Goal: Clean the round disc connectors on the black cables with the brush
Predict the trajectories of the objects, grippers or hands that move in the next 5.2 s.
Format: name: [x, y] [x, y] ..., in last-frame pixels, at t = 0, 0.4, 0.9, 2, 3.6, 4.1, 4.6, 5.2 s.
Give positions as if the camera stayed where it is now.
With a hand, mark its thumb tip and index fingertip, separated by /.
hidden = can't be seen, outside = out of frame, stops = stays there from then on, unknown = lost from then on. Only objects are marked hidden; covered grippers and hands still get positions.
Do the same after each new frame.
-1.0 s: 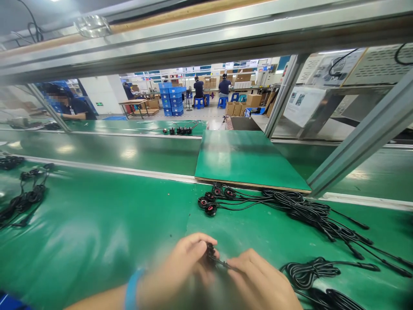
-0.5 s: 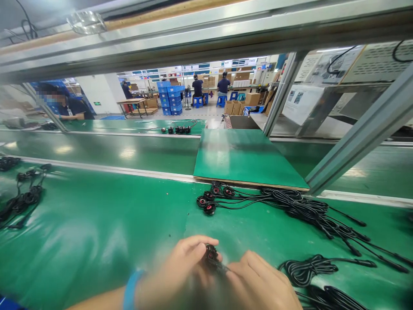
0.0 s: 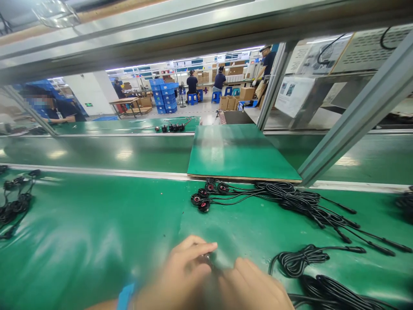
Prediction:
black cable with round disc connector: [206, 258] [210, 258] [204, 259] [206, 263] [200, 263] [203, 264] [206, 273] [210, 269]
left hand: [212, 266]/[218, 249] [208, 257]/[217, 247] [212, 265]/[216, 257] [213, 271]/[217, 263] [209, 266]/[211, 262] [204, 272]/[213, 263] [212, 280]/[215, 274] [216, 289]/[222, 269]
right hand: [229, 272]/[229, 287] [225, 274]/[226, 284] [220, 277]/[218, 283] unknown

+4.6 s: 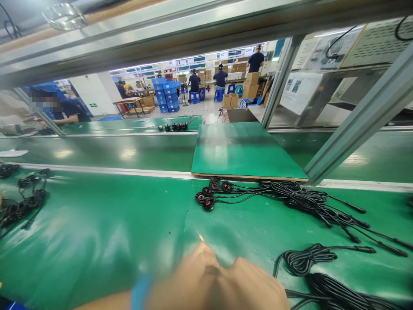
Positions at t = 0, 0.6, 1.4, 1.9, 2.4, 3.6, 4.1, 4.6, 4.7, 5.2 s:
black cable with round disc connector: [212, 270] [216, 266] [221, 259] [219, 257] [217, 254] [218, 262] [220, 256] [218, 259] [218, 259] [222, 257]
thin black brush with pale ends: [201, 239] [201, 239] [234, 246] [260, 252] [252, 255] [246, 269] [264, 284] [243, 272] [243, 267] [259, 260]
left hand: [218, 276]/[221, 271] [222, 286]/[227, 267] [219, 270]/[221, 244] [222, 268]/[223, 241] [218, 262]/[221, 240] [221, 274]/[230, 257] [218, 264]/[223, 241] [225, 276]/[227, 249] [226, 275]/[228, 248] [219, 258]/[225, 244]
right hand: [225, 268]/[224, 276] [225, 278]/[230, 277] [233, 266]/[225, 262] [243, 248]/[242, 252] [236, 253]/[232, 255] [232, 265]/[229, 277] [242, 269]/[233, 269] [227, 269]/[220, 273] [228, 266]/[222, 271] [239, 257]/[234, 260]

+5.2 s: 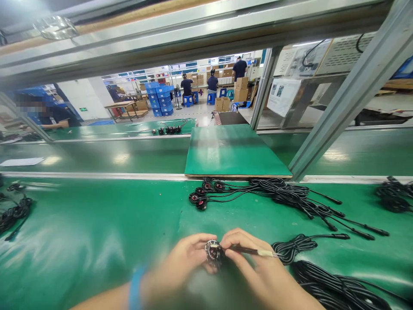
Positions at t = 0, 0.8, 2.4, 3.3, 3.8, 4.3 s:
thin black brush with pale ends: [247, 251] [238, 243] [252, 241] [238, 243] [245, 244] [240, 244]
left hand: [211, 252]/[217, 239] [210, 250]/[217, 239] [215, 268]/[216, 238] [217, 274]/[226, 246] stops
right hand: [229, 249]/[224, 253] [224, 246]/[222, 252] [236, 247]/[233, 246] [223, 247]/[221, 255] [228, 247]/[223, 250] [226, 248]/[220, 257]

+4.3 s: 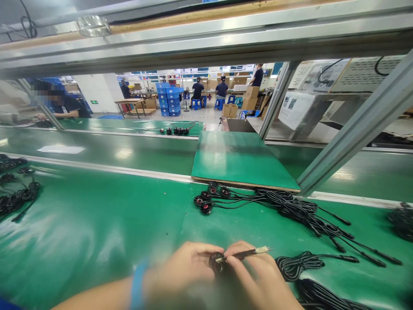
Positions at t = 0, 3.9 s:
thin black brush with pale ends: [244, 254] [224, 240]
left hand: [222, 279]/[229, 255] [191, 220]/[197, 220]
right hand: [232, 256]/[225, 264] [258, 239]/[250, 229]

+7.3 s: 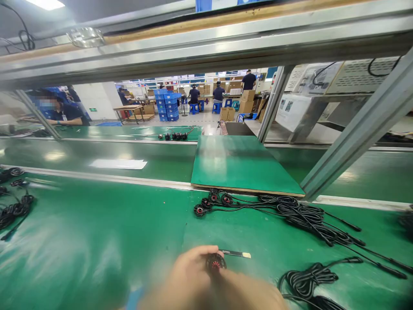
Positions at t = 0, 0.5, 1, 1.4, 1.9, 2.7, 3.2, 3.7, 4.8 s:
black cable with round disc connector: [215, 264] [218, 269] [220, 275] [215, 266] [215, 267] [218, 273] stops
left hand: [213, 277]/[217, 250] [219, 278]/[224, 259] [217, 277]/[226, 262] [213, 271]/[215, 250] [211, 267]/[217, 249] [216, 279]/[223, 265] [221, 279]/[227, 264] [214, 277]/[224, 273] [216, 273]/[224, 274]

